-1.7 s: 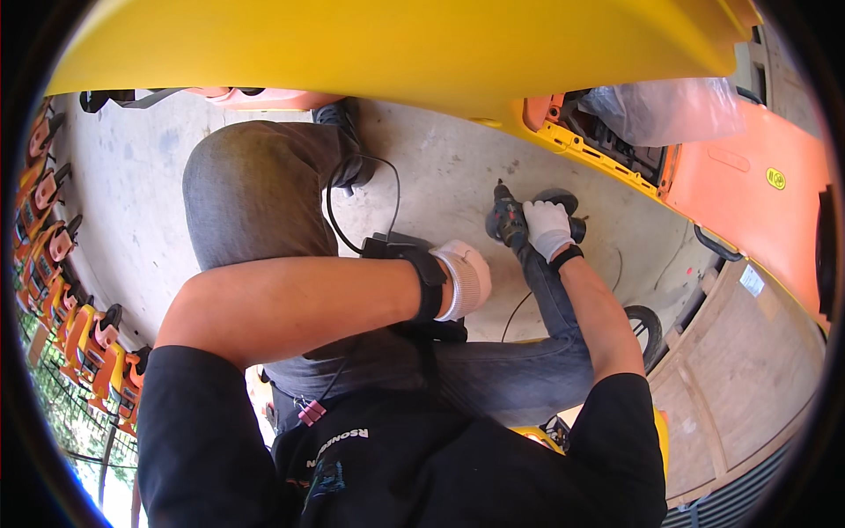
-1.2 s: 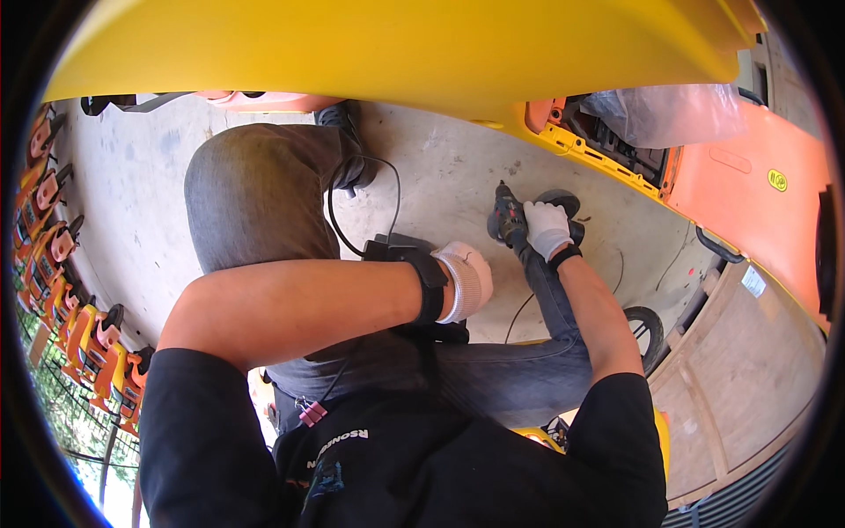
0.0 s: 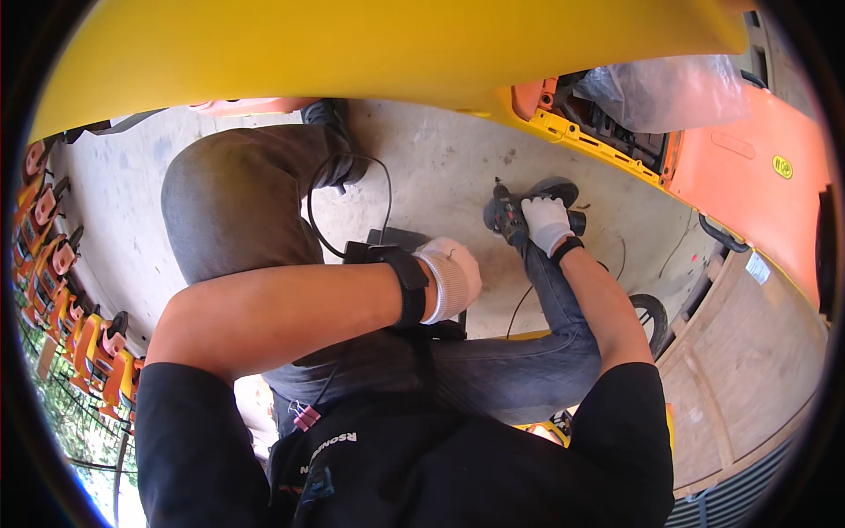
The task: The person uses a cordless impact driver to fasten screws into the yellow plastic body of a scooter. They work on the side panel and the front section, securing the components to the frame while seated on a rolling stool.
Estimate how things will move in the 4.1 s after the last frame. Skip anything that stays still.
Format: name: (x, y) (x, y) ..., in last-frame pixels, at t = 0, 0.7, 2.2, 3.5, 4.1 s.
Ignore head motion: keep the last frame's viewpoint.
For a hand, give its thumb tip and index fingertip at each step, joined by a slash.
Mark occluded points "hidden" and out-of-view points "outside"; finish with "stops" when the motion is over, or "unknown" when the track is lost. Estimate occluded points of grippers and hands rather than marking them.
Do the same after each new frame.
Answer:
blue cordless drill driver: (511, 218) (512, 219) (620, 279) (597, 311) (597, 311)
left hand: (438, 296)/(441, 291) (438, 295)/(439, 290) (464, 159)/(467, 152) (481, 192)/(483, 180) (473, 188)/(472, 183)
right hand: (531, 220)/(531, 208) (533, 222)/(532, 210) (630, 294)/(640, 269) (606, 312)/(616, 289) (610, 307)/(615, 288)

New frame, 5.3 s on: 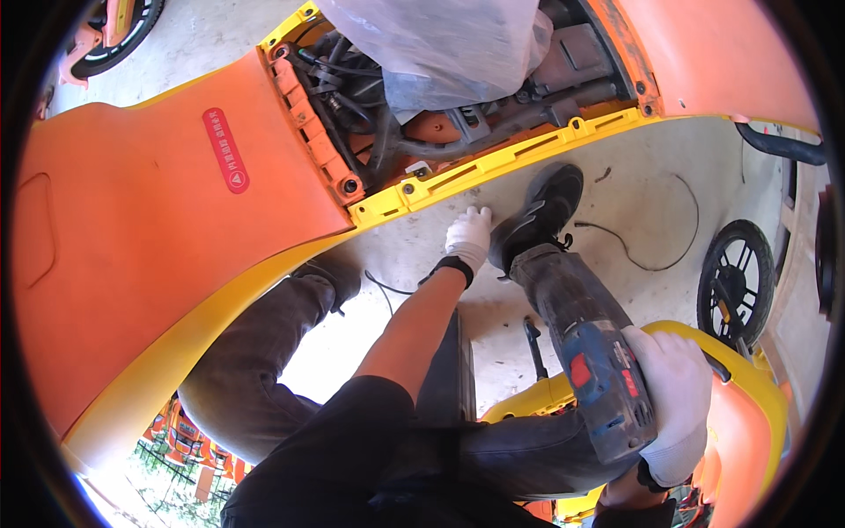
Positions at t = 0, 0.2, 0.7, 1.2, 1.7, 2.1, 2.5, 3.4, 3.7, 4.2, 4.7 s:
blue cordless drill driver: (605, 385) (605, 386) (600, 371) (574, 341) (560, 328) (511, 332) (522, 393) (558, 358) (559, 352) (497, 356) (472, 313)
left hand: (482, 224)/(482, 219) (488, 230)/(488, 225) (481, 240)/(485, 238) (397, 306)/(414, 288) (365, 276)/(385, 255) (357, 268)/(380, 251) (317, 263)/(343, 236) (279, 252)/(323, 271) (285, 252)/(319, 288) (346, 226)/(368, 245) (395, 200)/(410, 191)
right hand: (626, 370)/(632, 337) (623, 374)/(629, 339) (607, 392)/(622, 356) (559, 392)/(579, 352) (484, 380)/(485, 324) (469, 393)/(466, 345) (477, 432)/(471, 395) (494, 410)/(500, 343) (498, 404)/(504, 347) (491, 404)/(492, 359) (486, 350)/(486, 306)

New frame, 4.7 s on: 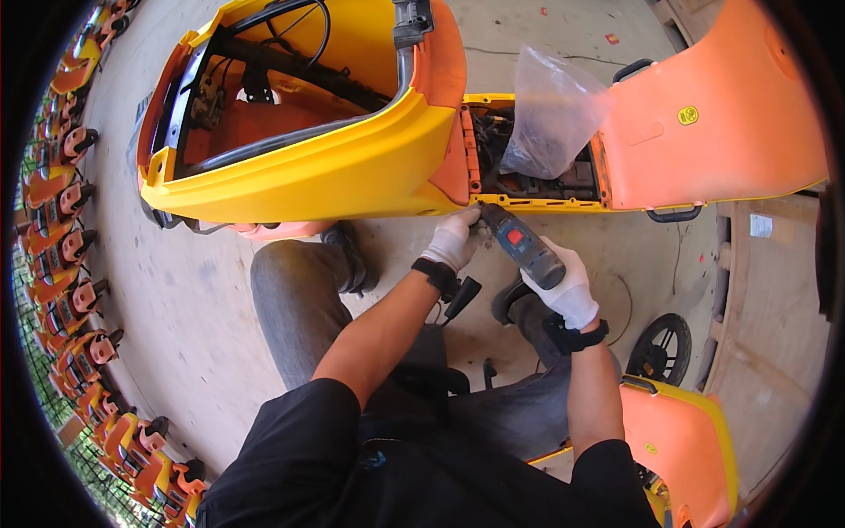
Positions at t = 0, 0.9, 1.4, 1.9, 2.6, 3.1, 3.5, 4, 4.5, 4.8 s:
blue cordless drill driver: (526, 249) (517, 248) (520, 242) (531, 226) (532, 201) (534, 203) (530, 221) (603, 193) (614, 197) (608, 205)
left hand: (478, 208)/(487, 207) (476, 204)/(484, 206) (479, 219)/(484, 222) (480, 217)/(483, 218) (487, 215)/(492, 214) (489, 218)/(495, 215) (489, 218)/(496, 217) (495, 233)/(506, 229) (487, 260)/(482, 268) (394, 209)/(402, 210)
right hand: (527, 271)/(532, 248) (518, 273)/(529, 239) (519, 264)/(526, 241) (523, 251)/(528, 239) (531, 225)/(532, 209) (532, 229)/(530, 209) (549, 201)/(539, 196) (589, 219)/(592, 198) (582, 208)/(579, 193) (578, 220)/(578, 206)

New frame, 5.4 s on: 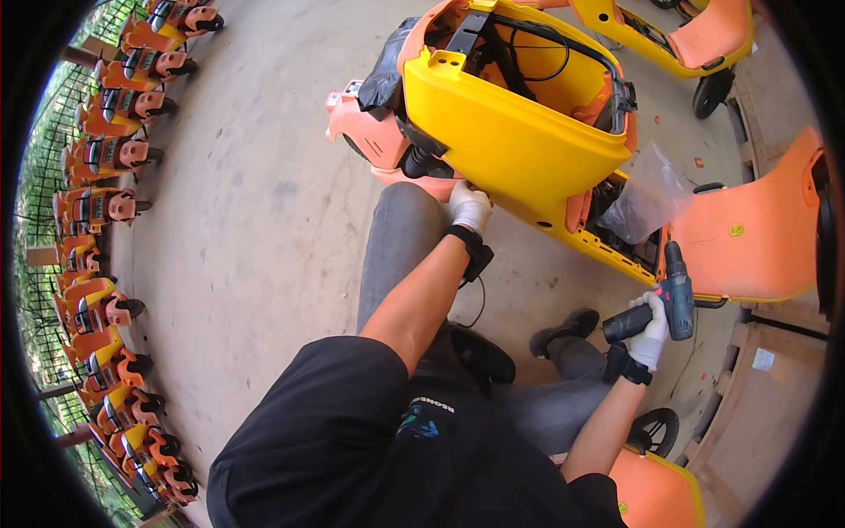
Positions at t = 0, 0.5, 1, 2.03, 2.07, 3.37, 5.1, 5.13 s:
blue cordless drill driver: (675, 298) (665, 290) (662, 284) (660, 280) (660, 277) (633, 239) (623, 242) (623, 242)
left hand: (469, 180)/(481, 181) (491, 209)/(499, 208) (499, 208)/(507, 209) (502, 207)/(505, 210) (500, 205)/(503, 207) (430, 135)/(438, 149) (426, 144)/(431, 153) (427, 145)/(432, 153)
right hand: (655, 297)/(658, 291) (642, 287)/(645, 279) (639, 282)/(641, 274) (639, 280)/(642, 271) (639, 278)/(641, 269) (611, 242)/(624, 241) (528, 237)/(533, 230) (529, 237)/(534, 231)

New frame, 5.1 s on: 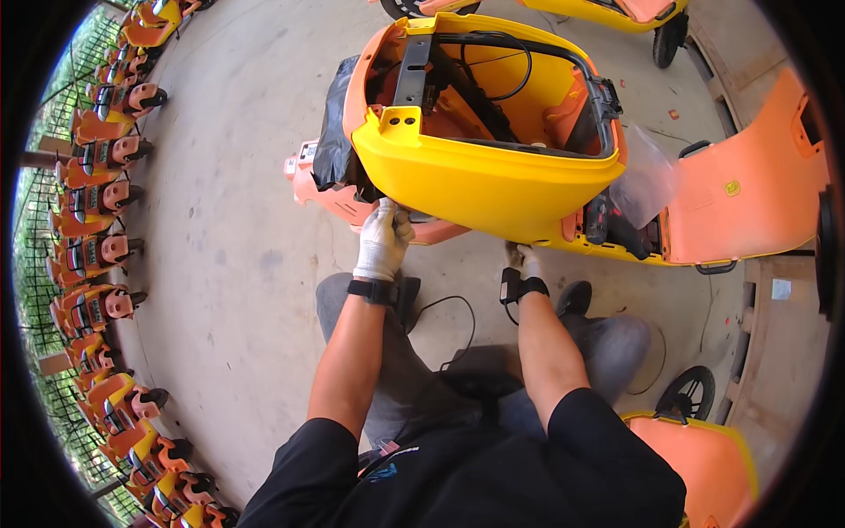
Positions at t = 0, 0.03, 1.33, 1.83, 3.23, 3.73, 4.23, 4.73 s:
blue cordless drill driver: (614, 226) (614, 226) (614, 226) (614, 226) (609, 222) (673, 190) (756, 289) (511, 264)
left hand: (385, 198)/(393, 206) (386, 198)/(394, 206) (396, 195)/(408, 209) (392, 191)/(428, 213) (414, 224)/(431, 209) (414, 223)/(433, 210) (419, 220)/(434, 209) (422, 215)/(431, 204)
right hand: (514, 244)/(517, 236) (515, 244)/(519, 236) (518, 244)/(524, 231) (517, 242)/(522, 230) (612, 235)/(620, 210) (657, 216)/(659, 203) (706, 303)/(708, 251) (487, 296)/(485, 275)

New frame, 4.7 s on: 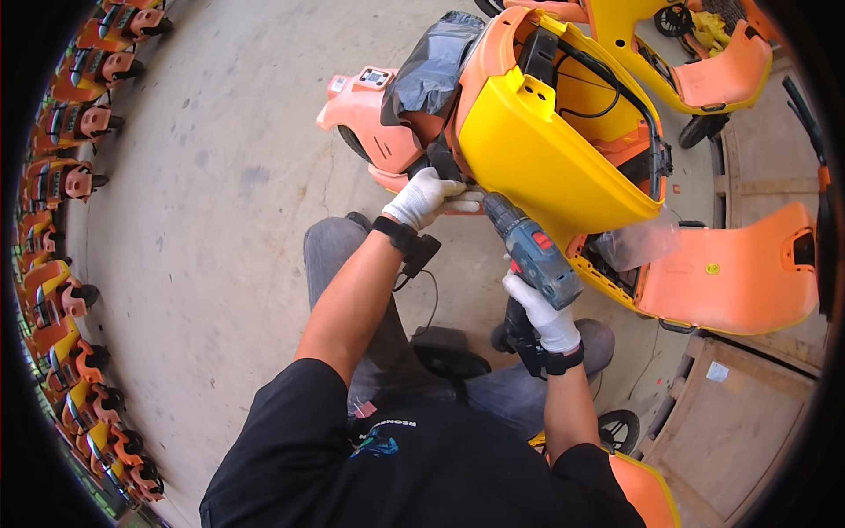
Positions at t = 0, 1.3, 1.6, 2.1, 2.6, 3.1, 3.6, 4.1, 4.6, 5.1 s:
blue cordless drill driver: (536, 257) (527, 242) (526, 242) (525, 237) (485, 260) (466, 254) (440, 252) (436, 252) (423, 248) (418, 245)
left hand: (465, 182)/(474, 176) (459, 175)/(465, 183) (460, 173)/(466, 185) (461, 172)/(467, 186) (457, 174)/(463, 181) (447, 166)/(452, 174) (447, 161)/(457, 166) (453, 169)/(457, 171) (449, 153)/(456, 165) (421, 128)/(452, 153)
right hand: (510, 279)/(514, 259) (504, 263)/(505, 244) (507, 266)/(512, 248) (514, 258)/(517, 245) (486, 265)/(490, 246) (489, 250)/(487, 230) (466, 253)/(467, 234) (461, 260)/(464, 239) (420, 262)/(430, 247) (410, 255)/(425, 247)

